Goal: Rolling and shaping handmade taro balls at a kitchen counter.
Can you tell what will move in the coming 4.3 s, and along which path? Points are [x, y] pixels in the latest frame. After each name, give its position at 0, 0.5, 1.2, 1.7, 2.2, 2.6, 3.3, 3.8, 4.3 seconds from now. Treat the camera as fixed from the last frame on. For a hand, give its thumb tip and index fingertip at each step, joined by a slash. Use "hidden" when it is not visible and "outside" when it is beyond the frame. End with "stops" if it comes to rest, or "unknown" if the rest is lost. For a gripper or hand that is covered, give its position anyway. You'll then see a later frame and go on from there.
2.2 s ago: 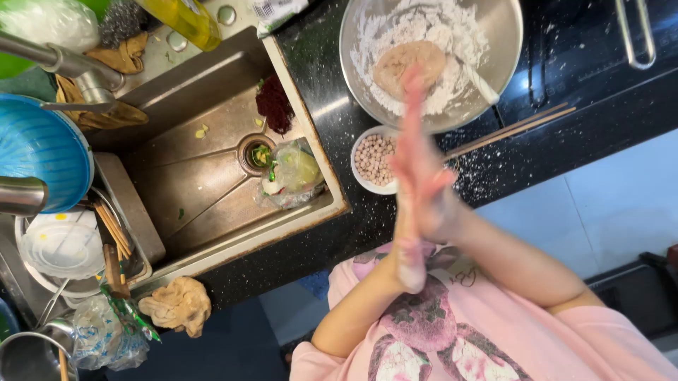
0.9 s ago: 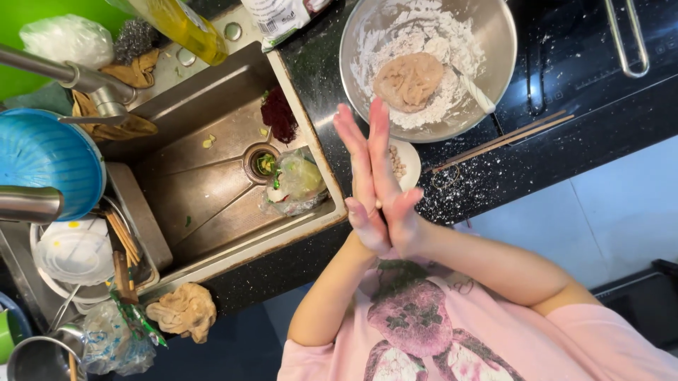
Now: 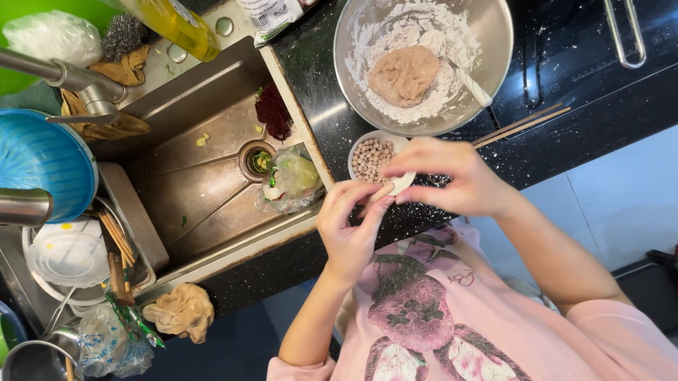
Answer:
small strip of beige taro dough: [381, 193] [386, 199] [352, 192] [346, 190] [363, 185] [379, 196] [350, 182] [350, 178] [363, 182]
left hand: [386, 197]/[375, 187] [393, 201]/[386, 195] [359, 187]/[357, 183] [353, 184]/[352, 179] [368, 184]/[368, 176] [384, 193]/[393, 191] [346, 181]/[356, 183] [346, 176]/[356, 176] [357, 180]/[368, 183]
right hand: [404, 192]/[391, 168] [404, 190]/[407, 186] [420, 159]/[410, 158] [413, 158]/[406, 156] [396, 169]/[400, 156] [391, 203]/[383, 180] [414, 159]/[409, 150] [389, 160]/[387, 154] [381, 175]/[371, 153]

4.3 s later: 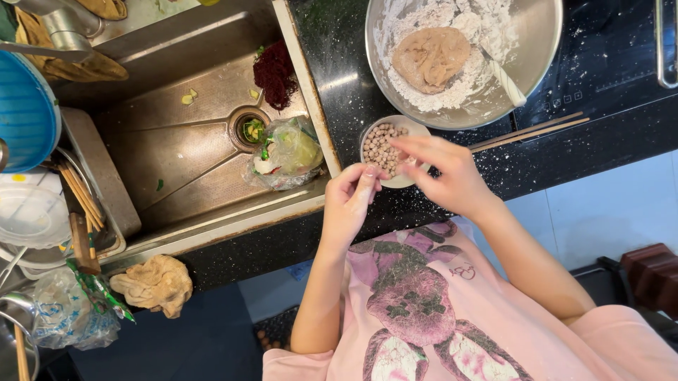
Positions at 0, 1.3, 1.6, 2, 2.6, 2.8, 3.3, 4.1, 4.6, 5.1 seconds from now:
small strip of beige taro dough: [378, 174] [382, 171] [387, 170] [387, 170] [396, 180] [371, 174] [377, 171] [381, 172] [389, 178] [365, 170]
left hand: [372, 170]/[383, 174] [379, 171]/[385, 171] [384, 171]/[390, 171] [382, 171]/[393, 171] [395, 179]/[401, 181] [370, 171]/[378, 173] [375, 170]/[383, 171] [378, 171]/[388, 175] [389, 177]/[394, 181] [362, 168]/[372, 171]
right hand: [401, 168]/[394, 144] [413, 166]/[417, 159] [407, 167]/[407, 162] [403, 181]/[398, 161] [407, 174]/[410, 172] [427, 156]/[430, 160] [420, 160]/[423, 156] [417, 159]/[403, 148] [398, 179]/[397, 172] [429, 153]/[426, 146]

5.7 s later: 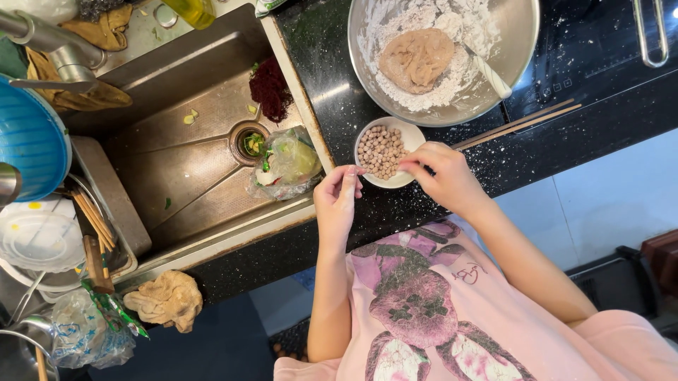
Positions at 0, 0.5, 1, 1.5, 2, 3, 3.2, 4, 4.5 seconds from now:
small strip of beige taro dough: [357, 171] [372, 177] [386, 177] [347, 168] [352, 171] [389, 183] [384, 181] [357, 189] [378, 186]
left hand: [353, 170]/[362, 171] [369, 175]/[383, 180] [376, 180]/[382, 173] [344, 171]/[353, 166] [348, 174]/[358, 170] [387, 187]/[387, 189] [382, 183]/[381, 185] [357, 189]/[358, 185] [374, 183]/[374, 182]
right hand: [403, 169]/[404, 162] [386, 192]/[379, 167] [399, 171]/[403, 168] [416, 155]/[412, 144] [387, 177]/[387, 176] [399, 176]/[402, 175] [400, 175]/[399, 171] [379, 182]/[380, 172] [387, 192]/[378, 179]

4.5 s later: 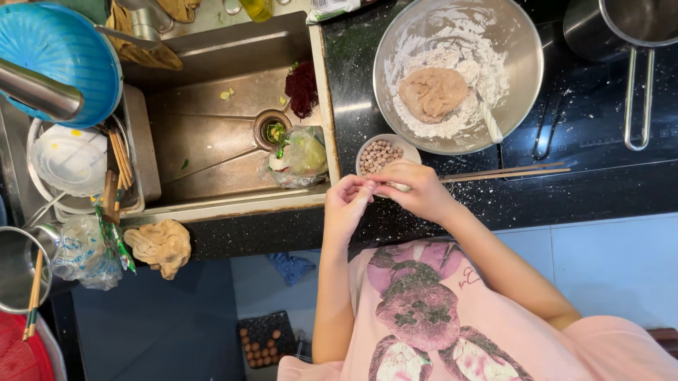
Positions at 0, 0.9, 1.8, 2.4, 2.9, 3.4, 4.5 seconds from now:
small strip of beige taro dough: [373, 186] [350, 185] [385, 186] [358, 176] [363, 178] [388, 181] [361, 174]
left hand: [370, 184]/[371, 184] [351, 185]/[352, 182] [382, 188]/[387, 188] [359, 179]/[361, 177] [365, 180]/[367, 177] [386, 181]/[391, 181] [361, 173]/[364, 176]
right hand: [379, 192]/[374, 178] [376, 177]/[377, 170] [390, 185]/[389, 179] [410, 170]/[408, 164] [407, 167]/[411, 159] [393, 194]/[393, 173] [407, 167]/[406, 162]

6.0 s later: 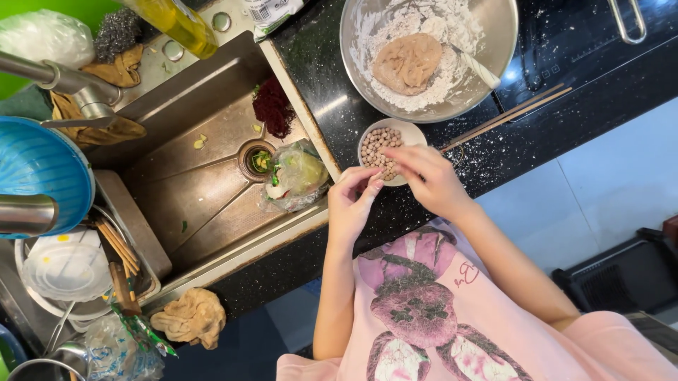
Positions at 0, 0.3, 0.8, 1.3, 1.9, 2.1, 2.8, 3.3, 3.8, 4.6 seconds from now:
small strip of beige taro dough: [378, 176] [386, 180] [367, 174] [355, 169] [359, 163] [357, 162] [375, 175] [391, 184] [393, 198] [365, 190]
left hand: [381, 181]/[380, 171] [388, 182]/[388, 180] [370, 171]/[372, 168] [361, 173]/[355, 158] [360, 166]/[357, 158] [360, 166]/[358, 158] [373, 176]/[377, 171] [391, 188]/[384, 177] [392, 200]/[387, 195] [362, 191]/[365, 181]
right hand: [399, 166]/[388, 147] [395, 185]/[391, 174] [422, 157]/[419, 161] [420, 150]/[415, 145] [404, 155]/[408, 149] [405, 153]/[404, 147] [398, 185]/[392, 166] [395, 191]/[393, 183] [406, 196]/[402, 193] [439, 172]/[437, 165]

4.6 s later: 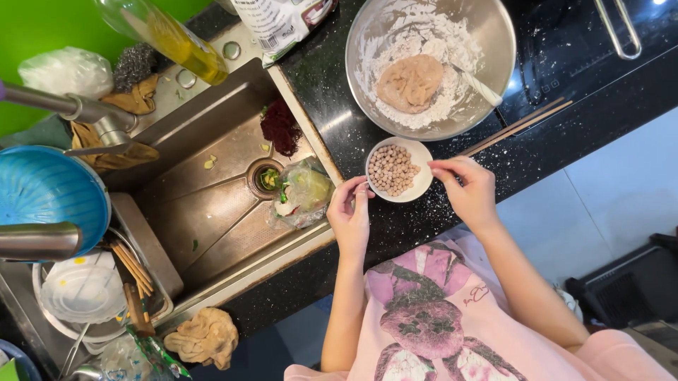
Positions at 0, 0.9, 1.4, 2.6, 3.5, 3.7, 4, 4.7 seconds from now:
small strip of beige taro dough: [364, 186] [395, 186] [363, 181] [400, 190] [372, 181] [372, 179] [377, 180] [389, 186]
left hand: [362, 186]/[365, 178] [394, 189]/[395, 187] [362, 181]/[369, 182] [399, 189]/[399, 191] [369, 182]/[374, 177] [369, 181]/[373, 175] [377, 183]/[375, 172] [389, 186]/[386, 187]
right hand: [436, 172]/[434, 165] [410, 186]/[405, 181] [416, 165]/[411, 156] [408, 195]/[406, 185] [411, 171]/[409, 172] [401, 177]/[397, 171] [397, 181]/[396, 175] [405, 186]/[405, 184]

